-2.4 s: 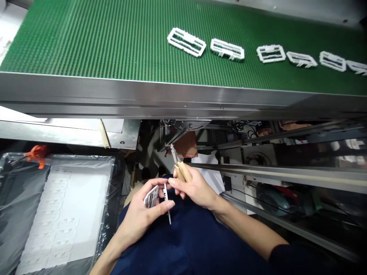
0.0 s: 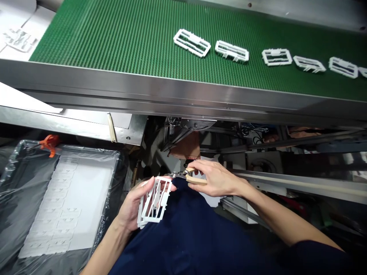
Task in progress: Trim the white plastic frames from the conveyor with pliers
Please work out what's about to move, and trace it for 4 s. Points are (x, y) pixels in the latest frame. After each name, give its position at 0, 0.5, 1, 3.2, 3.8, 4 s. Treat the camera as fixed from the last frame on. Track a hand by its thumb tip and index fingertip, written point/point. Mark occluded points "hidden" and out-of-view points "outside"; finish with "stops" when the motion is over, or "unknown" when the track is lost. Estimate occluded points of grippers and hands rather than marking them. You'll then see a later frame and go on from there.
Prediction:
pliers with tan handles: (189, 176) (189, 180) (189, 174) (220, 165) (198, 164) (197, 166)
stack of white plastic frames: (153, 202) (154, 204) (153, 204) outside (128, 183) (136, 182)
white plastic frame: (192, 43) (192, 43) (192, 43) outside (175, 172) (174, 173)
left hand: (157, 179)/(168, 178) (158, 182)/(169, 181) (157, 183)/(169, 181) outside (154, 163)/(157, 166) (161, 166)/(161, 170)
right hand: (192, 185)/(190, 173) (196, 187)/(193, 179) (191, 182)/(192, 178) (212, 160)/(210, 159) (186, 172)/(190, 169) (185, 174)/(189, 172)

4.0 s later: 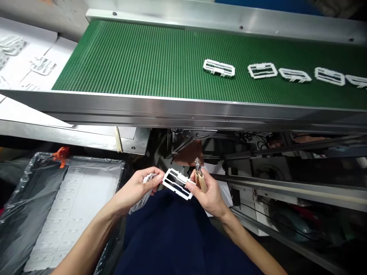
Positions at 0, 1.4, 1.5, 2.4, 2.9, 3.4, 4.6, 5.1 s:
pliers with tan handles: (200, 176) (196, 201) (199, 201) (207, 201) (217, 186) (207, 187) (213, 168) (213, 169)
stack of white plastic frames: (142, 193) (164, 195) (165, 195) (177, 194) (177, 196) (169, 203) (169, 193) (170, 187)
white plastic frame: (178, 183) (179, 210) (179, 211) (185, 211) (185, 204) (179, 205) (178, 186) (177, 179)
left hand: (165, 177)/(165, 181) (178, 194)/(176, 201) (179, 193)/(177, 201) (185, 195)/(183, 202) (190, 205)/(191, 189) (179, 188)/(192, 184) (175, 173)/(183, 167) (174, 167)/(181, 160)
right hand: (188, 184)/(193, 182) (200, 208)/(195, 197) (207, 208)/(199, 196) (229, 200)/(220, 198) (223, 191)/(223, 190) (215, 192)/(208, 179) (206, 177)/(209, 179) (204, 175)/(206, 174)

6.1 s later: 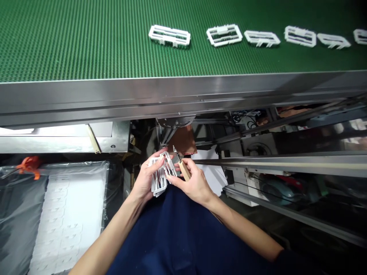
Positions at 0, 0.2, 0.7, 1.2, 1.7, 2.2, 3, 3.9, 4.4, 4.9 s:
pliers with tan handles: (182, 165) (192, 163) (197, 162) (197, 162) (197, 160) (192, 161) (183, 167) hidden hidden (213, 148)
stack of white plastic frames: (158, 179) (155, 180) (149, 182) (149, 183) (147, 184) (148, 180) (149, 182) hidden hidden (52, 179)
white plastic frame: (169, 166) (165, 166) (160, 168) (159, 168) (159, 167) (163, 165) (162, 164) hidden hidden hidden
white plastic frame: (170, 35) (170, 35) (170, 35) (170, 35) (170, 35) (170, 35) (170, 35) hidden hidden (132, 163)
left hand: (165, 158)/(166, 149) (156, 158)/(162, 147) (147, 158)/(154, 145) (145, 159)/(151, 145) (144, 162)/(146, 143) (153, 163)/(153, 145) (151, 163)/(155, 146) unknown
right hand: (169, 179)/(177, 163) (178, 174)/(182, 164) (182, 179)/(185, 167) (181, 179)/(184, 167) (181, 176)/(186, 165) (177, 179)/(181, 163) (167, 181)/(179, 160) unknown

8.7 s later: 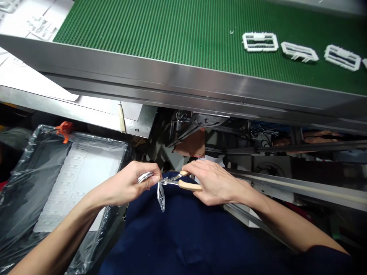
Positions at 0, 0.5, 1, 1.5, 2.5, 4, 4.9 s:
pliers with tan handles: (181, 181) (184, 178) (190, 171) (189, 158) (197, 162) (192, 167) (190, 168)
stack of white plastic frames: (146, 177) (152, 177) (151, 175) (146, 179) (154, 183) (152, 183) (150, 184)
white plastic frame: (161, 196) (164, 197) (166, 190) (174, 183) (167, 170) (163, 169) (161, 168)
left hand: (161, 178)/(152, 186) (167, 179)/(158, 187) (167, 172)/(160, 179) (167, 160)/(164, 169) (159, 157)/(170, 151) (150, 158)/(163, 149) (147, 158)/(161, 148)
right hand: (195, 188)/(186, 179) (205, 179)/(197, 176) (193, 180)/(196, 176) (178, 174)/(185, 166) (191, 170)/(192, 163) (187, 173)/(188, 167) (185, 174)/(186, 167)

